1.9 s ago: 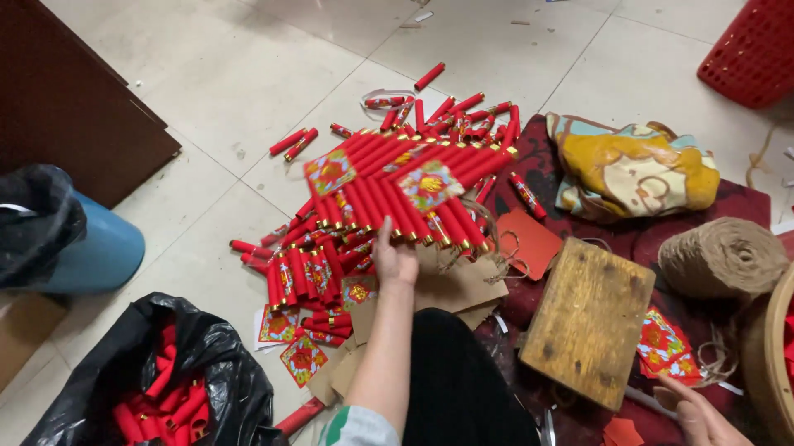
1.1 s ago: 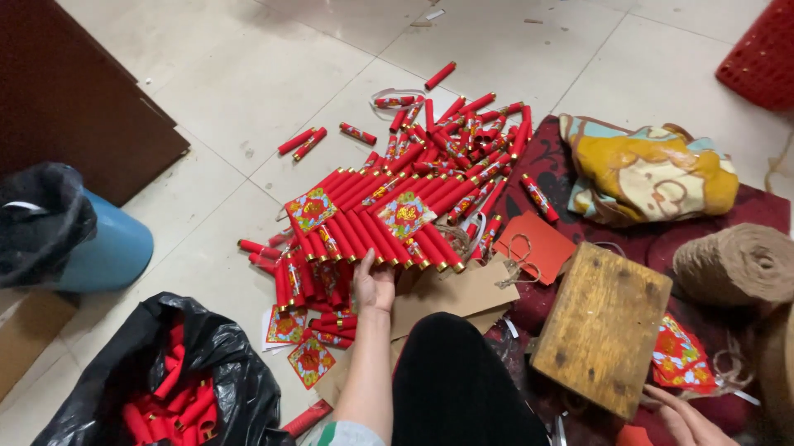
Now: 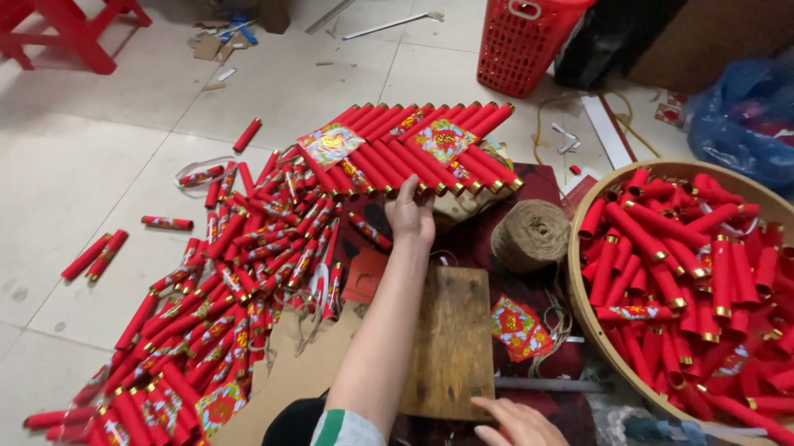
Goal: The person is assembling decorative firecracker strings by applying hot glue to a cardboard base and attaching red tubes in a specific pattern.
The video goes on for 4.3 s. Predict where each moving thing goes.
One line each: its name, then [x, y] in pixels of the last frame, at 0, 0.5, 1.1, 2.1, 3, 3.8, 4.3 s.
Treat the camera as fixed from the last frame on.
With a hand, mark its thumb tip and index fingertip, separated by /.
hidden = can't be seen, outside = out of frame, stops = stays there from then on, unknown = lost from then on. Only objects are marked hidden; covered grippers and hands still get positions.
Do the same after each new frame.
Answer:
finished red firecracker decoration: [403, 149] [446, 177] stops
cardboard strip with twine loop: [310, 378] [310, 378] [310, 378] [276, 297] [474, 382] [462, 379] [458, 381]
left hand: [412, 180]/[404, 171] [449, 196]/[440, 205] [237, 325]/[240, 313] [269, 295]/[267, 288] [478, 384]/[479, 342] [452, 381]/[455, 337] [362, 321]/[362, 318]
right hand: [482, 435]/[479, 402] [496, 419]/[483, 396] [493, 412]/[487, 378] [499, 400]/[495, 370] [495, 394]/[505, 357] [599, 379]/[603, 381] [582, 378]/[579, 366]

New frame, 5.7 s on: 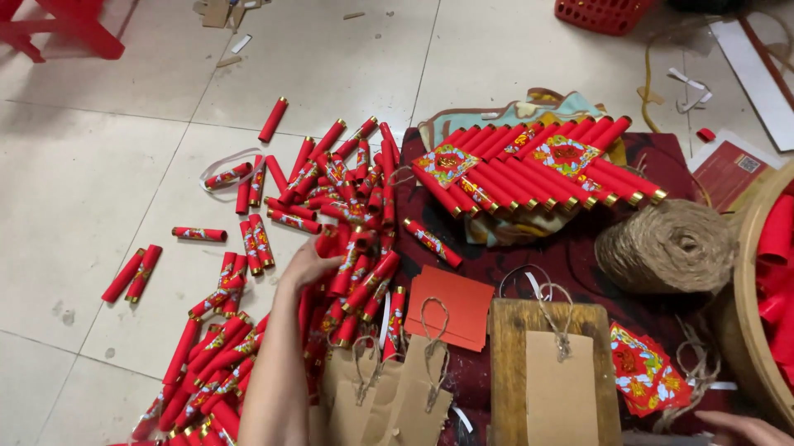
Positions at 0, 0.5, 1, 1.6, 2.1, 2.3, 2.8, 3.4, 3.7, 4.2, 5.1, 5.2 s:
handful of red tubes: [351, 263] [389, 285] [400, 301] stops
red tube with gold tip: hidden hidden [472, 366] [527, 397] [547, 396] [556, 405] [555, 410] [554, 415] [532, 367] [531, 328] [530, 325] [534, 331]
left hand: [349, 260]/[329, 241] [365, 315]/[367, 270] [494, 388]/[477, 356] [545, 417]/[534, 394] [538, 404]/[551, 389] [551, 414]/[563, 407] [562, 427]/[570, 401] [561, 434]/[568, 409] [528, 380]/[535, 357] [535, 343]/[541, 316] [535, 346]/[542, 309] [548, 347]/[550, 308]

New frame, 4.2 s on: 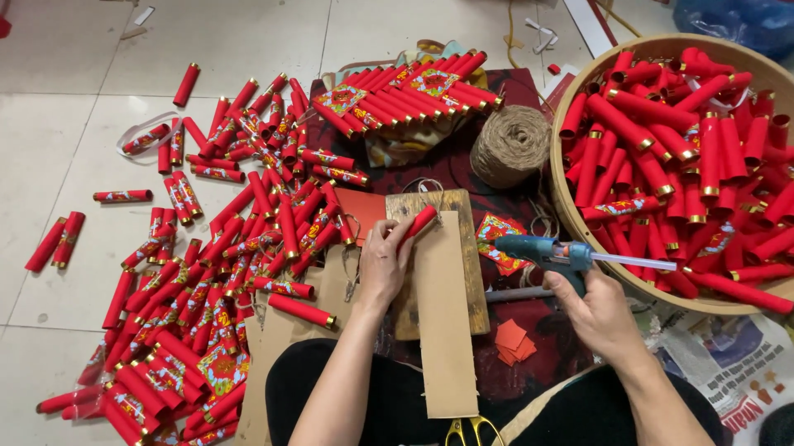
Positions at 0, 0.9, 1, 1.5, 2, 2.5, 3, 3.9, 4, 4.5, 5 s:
red tube with gold tip: hidden hidden hidden hidden [590, 189] [437, 292] [440, 294] [438, 292] [438, 291] [434, 288] [434, 285]
blue hot glue gun: [551, 255] [577, 248] [597, 243] [733, 241] [745, 239] [551, 278] [539, 279] [703, 322] [678, 321] [646, 327] [661, 324]
left hand: [413, 242]/[414, 220] [415, 247]/[414, 215] [420, 242]/[413, 207] [597, 198]/[605, 176] [575, 201]/[578, 178] [433, 287]/[444, 272] [435, 292]/[448, 274] [437, 292]/[446, 278] [437, 292]/[445, 278] [433, 287]/[442, 274] [431, 284]/[440, 270]
right hand: [546, 279]/[551, 275] [577, 267]/[578, 303] [597, 265]/[596, 276] [732, 256]/[718, 252] [745, 258]/[724, 247] [556, 300]/[550, 281] [543, 304]/[546, 292] [701, 346]/[726, 335] [679, 341]/[706, 339] [640, 342]/[650, 359] [660, 344]/[668, 353]

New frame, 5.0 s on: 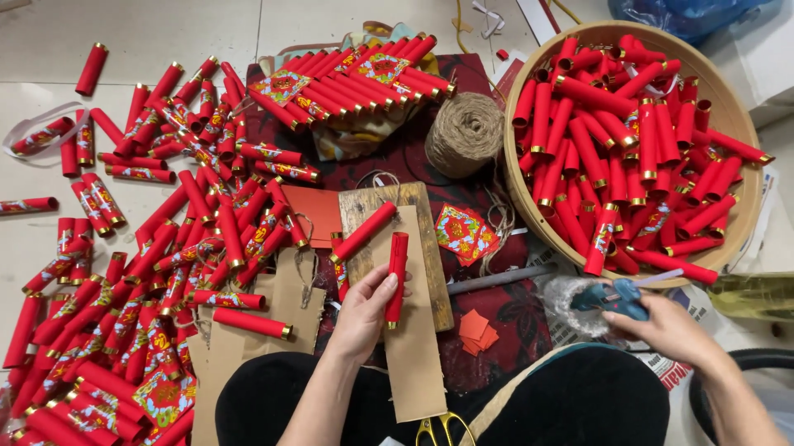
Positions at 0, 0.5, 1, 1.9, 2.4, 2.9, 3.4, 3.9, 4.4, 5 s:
red tube with gold tip: [396, 279] [387, 280] [385, 278] [407, 287] [428, 258] [416, 231] [413, 232] stops
blue hot glue gun: [610, 299] [502, 249] [511, 226] stops
small silvery glue-covered cup: [576, 305] [475, 270] [476, 239] [478, 228] stops
left hand: [393, 279]/[401, 262] [383, 276]/[391, 261] [380, 275]/[390, 260] [399, 286]/[408, 273] [402, 259]/[403, 239] [365, 236]/[370, 212] stops
right hand: [610, 318]/[617, 325] [503, 266]/[507, 264] [510, 243]/[517, 244] [539, 228]/[545, 207] [431, 274]/[438, 242] [420, 248]/[419, 224] [419, 249]/[414, 225] [416, 254]/[411, 224] [424, 248]/[415, 225] [421, 247]/[412, 224]

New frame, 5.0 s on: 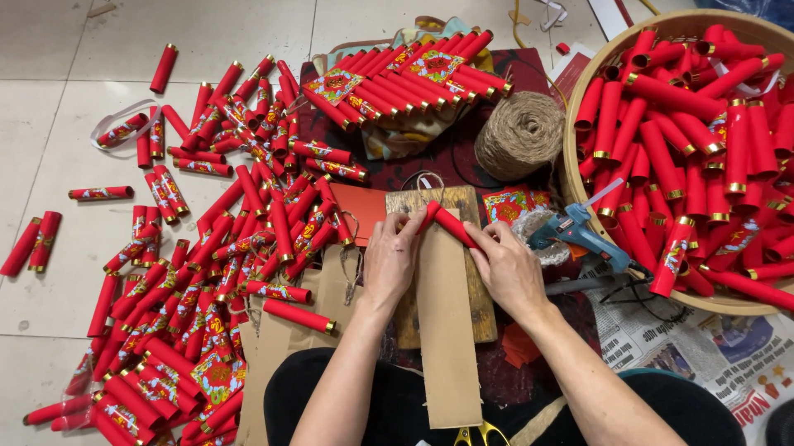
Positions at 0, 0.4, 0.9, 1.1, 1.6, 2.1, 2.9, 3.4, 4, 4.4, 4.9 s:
red tube with gold tip: hidden hidden hidden hidden hidden hidden [411, 236] [449, 262] [450, 266] [410, 247] [414, 241]
blue hot glue gun: [578, 232] [578, 232] [578, 232] [578, 232] [578, 232] [578, 232] [614, 212] [565, 245] [571, 240] [585, 226] [579, 228]
left hand: [416, 239]/[426, 211] [414, 239]/[423, 209] [414, 236]/[423, 209] [416, 237]/[422, 210] [410, 241]/[419, 215] [342, 217]/[339, 197] [396, 247]/[403, 228] [427, 265]/[445, 256] [429, 268]/[447, 258] [405, 262]/[399, 246] [412, 257]/[402, 242]
right hand: [474, 252]/[465, 228] [471, 250]/[463, 227] [473, 248]/[464, 224] [472, 249]/[465, 223] [470, 248]/[459, 226] [498, 236]/[489, 213] [610, 235]/[630, 231] [570, 274]/[571, 244] [575, 269]/[577, 249] [587, 253]/[588, 235] [585, 253]/[587, 230]

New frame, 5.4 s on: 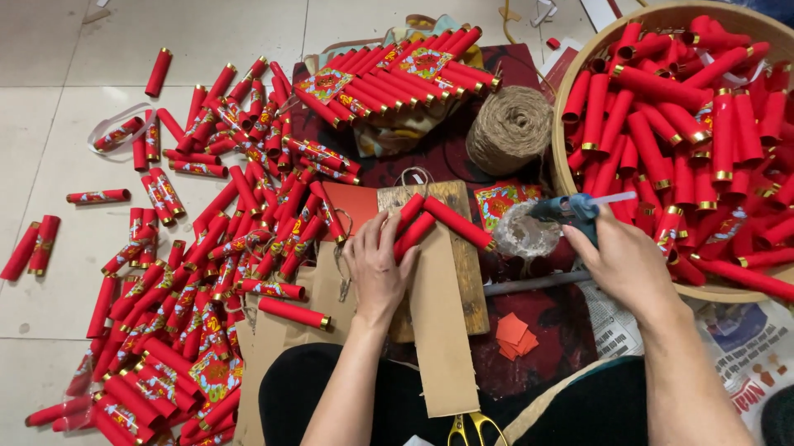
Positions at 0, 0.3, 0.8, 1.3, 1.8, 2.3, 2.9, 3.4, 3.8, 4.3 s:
blue hot glue gun: [568, 213] [555, 207] [555, 213] [549, 219] [554, 224] stops
left hand: [415, 248]/[395, 214] [415, 241]/[399, 208] [411, 236]/[403, 221] [411, 234]/[404, 214] [413, 236]/[408, 213] [414, 238]/[409, 211] [417, 239]/[412, 209] stops
right hand: [571, 235]/[589, 222] [560, 223]/[583, 219] [560, 231]/[582, 229] [560, 239]/[571, 216] [455, 229]/[451, 199] [452, 231]/[441, 210] [452, 230]/[440, 211] [446, 229]/[437, 209] stops

